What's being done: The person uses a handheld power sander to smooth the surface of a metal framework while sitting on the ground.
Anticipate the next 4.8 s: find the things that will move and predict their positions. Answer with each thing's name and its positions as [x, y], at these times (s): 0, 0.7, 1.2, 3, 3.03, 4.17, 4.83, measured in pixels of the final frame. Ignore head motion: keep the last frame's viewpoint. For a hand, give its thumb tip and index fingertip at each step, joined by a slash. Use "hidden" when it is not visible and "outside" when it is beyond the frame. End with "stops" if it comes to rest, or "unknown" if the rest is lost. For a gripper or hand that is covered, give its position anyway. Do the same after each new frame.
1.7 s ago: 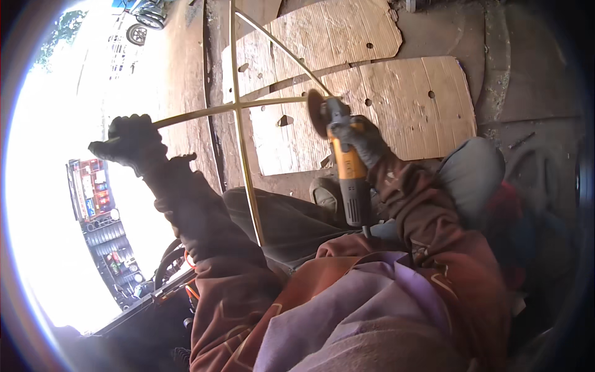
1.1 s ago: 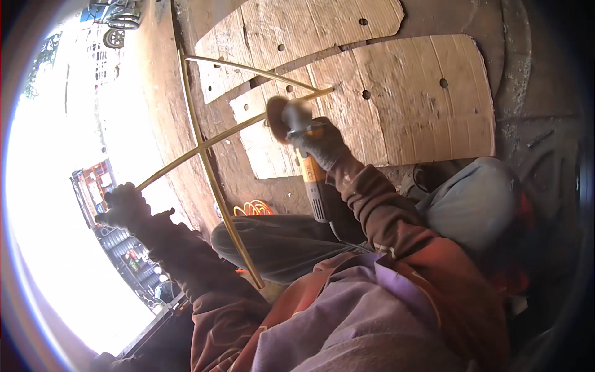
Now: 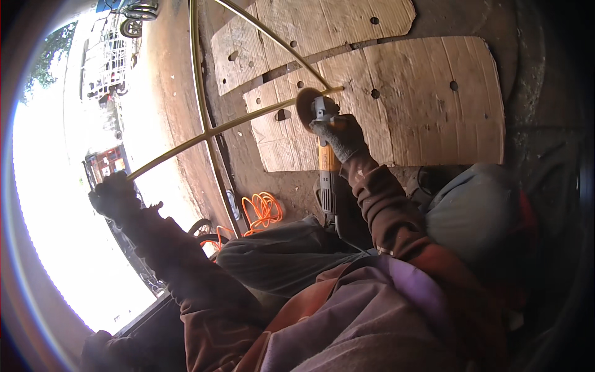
orange and black angle grinder: [325, 153] [285, 177] [289, 186] [312, 166] [303, 175] [324, 163] [303, 185]
gold metal tube framework: [207, 135] [211, 137] [213, 142] [214, 146] [214, 148] [222, 146] [227, 142]
left hand: [118, 180]/[117, 189] [113, 184]/[117, 189] [118, 192]/[121, 196] [124, 195]/[132, 201] [124, 198]/[132, 203] [114, 212]/[127, 218] [114, 210]/[126, 223]
right hand: [306, 131]/[318, 122] [266, 154]/[279, 139] [272, 153]/[285, 141] [295, 143]/[308, 132] [284, 153]/[300, 137] [302, 140]/[318, 127] [278, 167]/[295, 142]

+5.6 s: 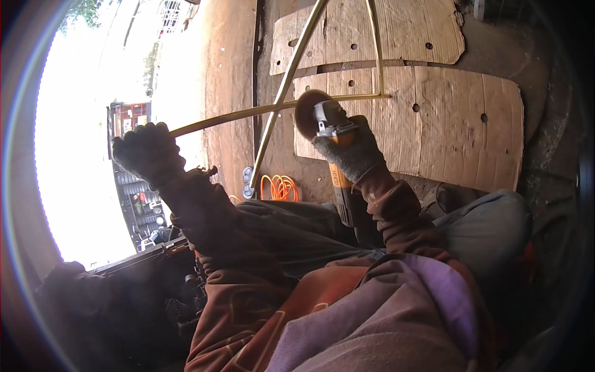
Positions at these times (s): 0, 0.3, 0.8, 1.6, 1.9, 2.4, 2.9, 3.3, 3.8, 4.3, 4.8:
orange and black angle grinder: [337, 167] [360, 160] [344, 171] [343, 171] [363, 159] [352, 158] [345, 159] [348, 158] [329, 162] [339, 156] [346, 150]
gold metal tube framework: [276, 107] [278, 105] [282, 104] [276, 113] [274, 107] [264, 113] [263, 113] [264, 113] [268, 105] [268, 93] [267, 91]
left hand: [147, 137]/[152, 149] [145, 129]/[152, 146] [147, 128]/[153, 142] [152, 136]/[154, 144] [150, 135]/[150, 146] [154, 137]/[155, 141] [153, 135]/[159, 147] [153, 136]/[156, 148] [123, 134]/[142, 147] [120, 109]/[137, 117] [113, 113]/[131, 121]
right hand: [316, 144]/[336, 128] [341, 131]/[355, 122] [327, 142]/[340, 127] [332, 144]/[340, 131] [347, 130]/[355, 127] [336, 127]/[348, 120] [332, 126]/[340, 123] [336, 129]/[347, 124] [317, 130]/[327, 121] [328, 120]/[336, 115] [339, 117]/[340, 115]

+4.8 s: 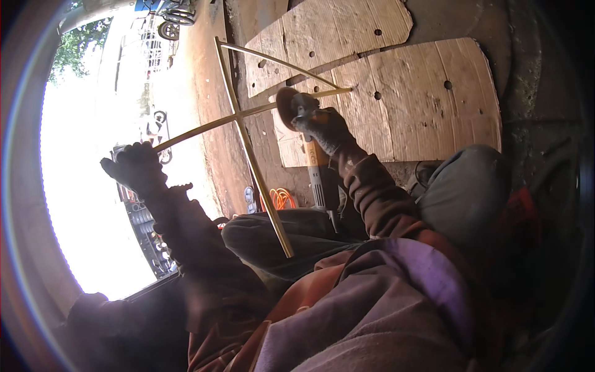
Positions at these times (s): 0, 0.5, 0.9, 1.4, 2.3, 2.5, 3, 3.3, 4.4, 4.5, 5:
orange and black angle grinder: [314, 152] [326, 145] [317, 150] [327, 145] [331, 146] [294, 162] [312, 153] [342, 134] [302, 151] [291, 152] [318, 134]
gold metal tube framework: [238, 115] [240, 117] [242, 118] [240, 115] [237, 131] [240, 127] [234, 126] [238, 125] [230, 121] [231, 112] [228, 115]
left hand: [114, 157]/[130, 161] [136, 149]/[143, 163] [148, 146]/[150, 160] [144, 150]/[147, 159] [142, 166]/[150, 172] [125, 171]/[142, 176] [126, 164]/[140, 170] [152, 150]/[158, 160] [149, 132]/[152, 141] stops
right hand: [299, 123]/[302, 122] [309, 118]/[310, 121] [302, 123]/[304, 123] [312, 119]/[315, 120] [315, 122]/[317, 125] [282, 132]/[288, 131] [297, 125]/[302, 127] [326, 108]/[329, 114] [298, 121]/[300, 116] [287, 126]/[288, 118] [329, 105]/[320, 105]

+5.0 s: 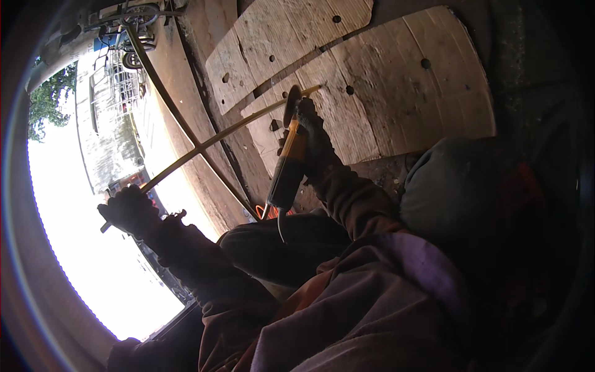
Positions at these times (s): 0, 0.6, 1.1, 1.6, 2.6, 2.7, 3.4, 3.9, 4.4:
orange and black angle grinder: [292, 151] [293, 143] [287, 158] [297, 155] [419, 136] [416, 135] [411, 125] [414, 124] [387, 176]
gold metal tube framework: [200, 149] [197, 152] [200, 153] [198, 138] [144, 138] [147, 147] [216, 172] [208, 204] [191, 200]
left hand: [127, 185]/[133, 198] [124, 191]/[130, 201] [127, 190]/[132, 201] [121, 173]/[130, 183] [144, 164]/[140, 160] [142, 176]/[137, 173] [106, 194]/[102, 189] [117, 228]/[109, 220] [73, 185]/[91, 173]
right hand: [296, 117]/[287, 118] [299, 111]/[289, 111] [284, 127]/[280, 122] [290, 121]/[287, 113] [461, 81]/[397, 67] [459, 78]/[395, 68] [454, 69]/[398, 55] [451, 69]/[411, 53] [399, 144]/[358, 111]

